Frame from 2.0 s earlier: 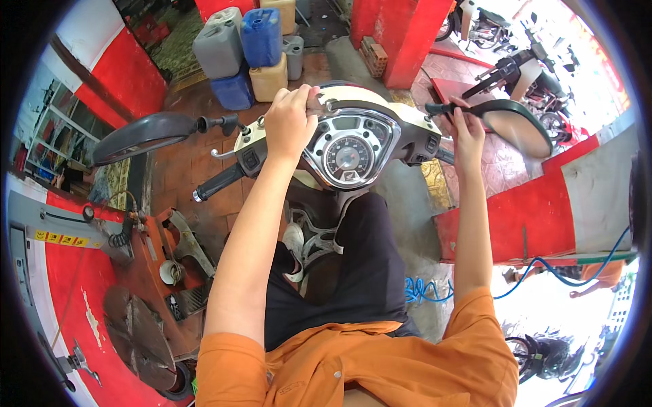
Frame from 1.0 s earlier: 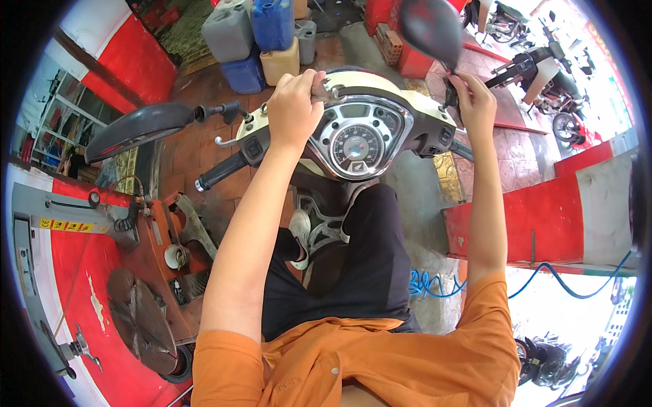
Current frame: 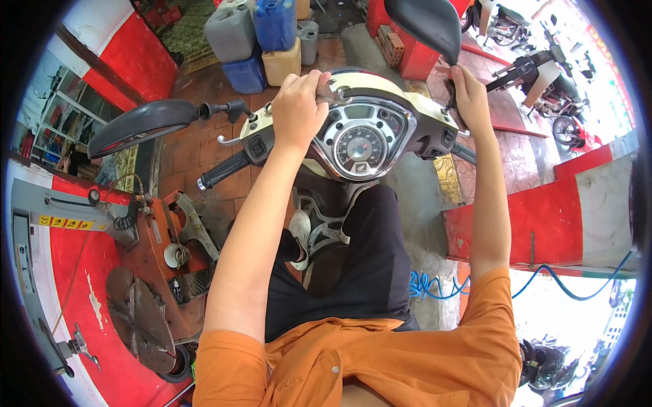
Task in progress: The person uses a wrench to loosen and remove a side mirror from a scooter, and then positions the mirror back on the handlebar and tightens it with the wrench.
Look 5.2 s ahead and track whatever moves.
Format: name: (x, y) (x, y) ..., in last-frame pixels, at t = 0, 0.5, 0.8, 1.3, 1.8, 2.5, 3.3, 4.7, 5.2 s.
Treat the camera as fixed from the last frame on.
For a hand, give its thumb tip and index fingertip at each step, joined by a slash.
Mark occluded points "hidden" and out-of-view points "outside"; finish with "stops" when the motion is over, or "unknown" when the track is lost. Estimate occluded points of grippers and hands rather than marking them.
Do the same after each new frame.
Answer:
black side mirror: (428, 24) (531, 112) (433, 35) (527, 103) (470, 33) (434, 21) (535, 138) (468, 32) (491, 45)
right hand: (452, 68)/(448, 66) (489, 96)/(483, 94) (459, 83)/(462, 73) (482, 97)/(473, 86) (451, 59)/(447, 60) (441, 66)/(451, 76) (475, 99)/(476, 93) (467, 72)/(455, 75) (477, 79)/(463, 79)

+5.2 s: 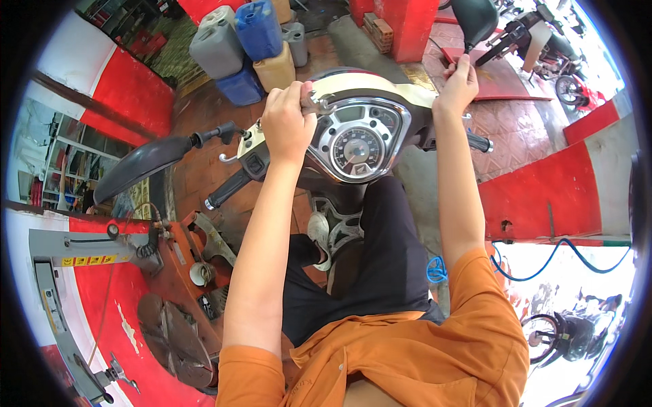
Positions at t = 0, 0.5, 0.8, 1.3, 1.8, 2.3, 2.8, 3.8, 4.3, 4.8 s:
black side mirror: (474, 17) (471, 25) (512, 63) (517, 66) (535, 128) (536, 109) (519, 80) (383, 64) (398, 66) (527, 89)
silver combination wrench: (316, 104) (311, 105) (314, 101) (313, 104) (312, 104) (309, 103) (310, 103) (303, 101) (307, 103) (314, 99)
right hand: (467, 56)/(452, 59) (460, 41)/(449, 52) (485, 61)/(470, 66) (482, 54)/(474, 67) (489, 72)/(463, 82) (495, 66)/(478, 80) (450, 48)/(447, 72) (424, 56)/(424, 57) (405, 61)/(411, 63) (467, 54)/(463, 72)

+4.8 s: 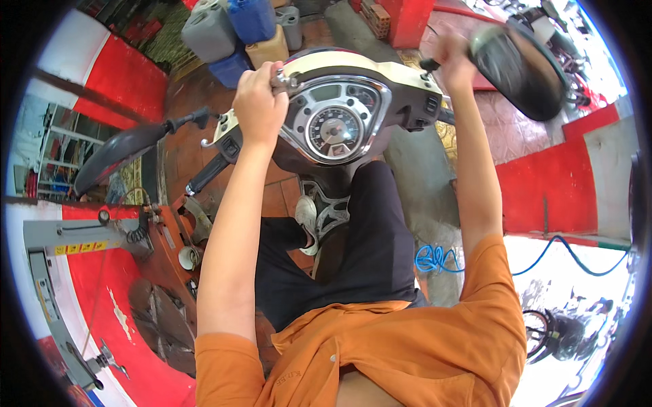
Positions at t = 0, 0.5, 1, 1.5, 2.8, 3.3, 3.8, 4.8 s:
black side mirror: (517, 71) (400, 58) (513, 61) (559, 150) (345, 270) (336, 293) (337, 288) (348, 298)
silver combination wrench: (285, 81) (282, 86) (283, 85) (280, 86) (284, 151) (315, 269) (319, 248) (371, 253)
silver combination wrench: hidden hidden hidden hidden (277, 145) (296, 263) (314, 247) (333, 264)
left hand: (278, 75)/(278, 72) (271, 83)/(272, 76) (274, 79)/(272, 77) (269, 85)/(269, 80) (284, 108)/(286, 114) (297, 239)/(319, 253) (282, 232)/(319, 242) (348, 267)/(360, 262)
right hand: (451, 33)/(447, 52) (405, 29)/(404, 30) (450, 19)/(449, 50) (479, 101)/(476, 135) (372, 278)/(388, 263) (351, 295)/(359, 280) (348, 281)/(356, 256) (350, 267)/(358, 266)

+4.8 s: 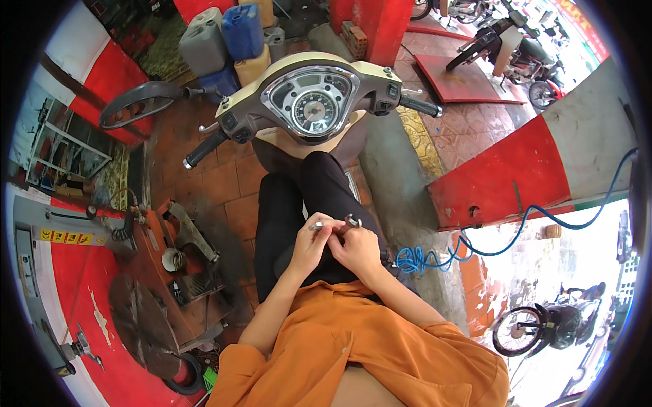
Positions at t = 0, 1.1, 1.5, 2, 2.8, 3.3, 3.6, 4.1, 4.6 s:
black side mirror: (331, 268) (339, 258) (337, 259) (336, 257) (324, 264) (320, 257) (305, 263) stops
silver combination wrench: (351, 222) (395, 179) (410, 84) (400, 78) (388, 64) (381, 60) (384, 60) (383, 61) (398, 79)
silver combination wrench: (316, 226) (334, 240) (328, 248) (327, 246) (324, 256) (318, 250) (238, 216) (220, 163) (210, 137)
left hand: (330, 225)/(341, 227) (347, 249)/(329, 242) (344, 255)/(325, 249) (340, 253)/(325, 248) (332, 267)/(327, 254) (335, 261)/(318, 249) (235, 196)/(231, 209) (214, 152)/(214, 158) (211, 128)/(208, 140)
right hand: (332, 235)/(339, 237) (398, 182)/(384, 189) (419, 93)/(418, 83) (407, 83)/(407, 78) (399, 70)/(396, 61) (392, 65)/(388, 58) (394, 64)/(391, 58) (393, 65)/(392, 60) (409, 88)/(402, 74)

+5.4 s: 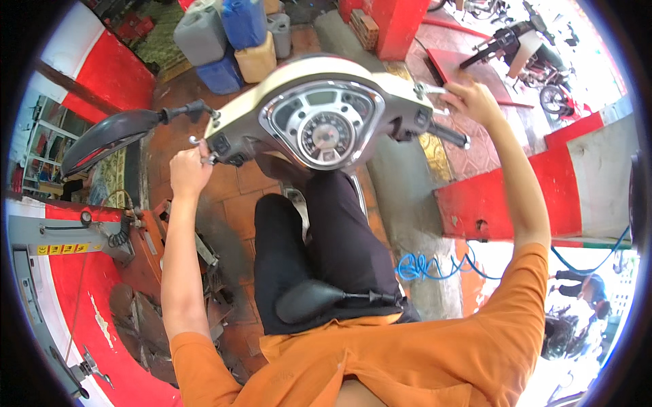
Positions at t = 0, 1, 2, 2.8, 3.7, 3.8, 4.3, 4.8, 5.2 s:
silver combination wrench: (434, 91) (414, 68) (334, 198) (176, 160) (201, 128) stops
silver combination wrench: (208, 160) (208, 149) (235, 246) (173, 168) (198, 131) stops
left hand: (205, 142)/(203, 158) (207, 133)/(203, 151) (192, 250)/(234, 183) (176, 162)/(173, 162) (200, 132)/(200, 129) stops
right hand: (446, 95)/(449, 91) (413, 82)/(432, 84) (347, 220)/(336, 199) (404, 77)/(417, 83) (410, 83)/(406, 63) (410, 79)/(407, 61) (409, 80)/(416, 76) (410, 80)/(412, 75) (409, 79)/(417, 76)

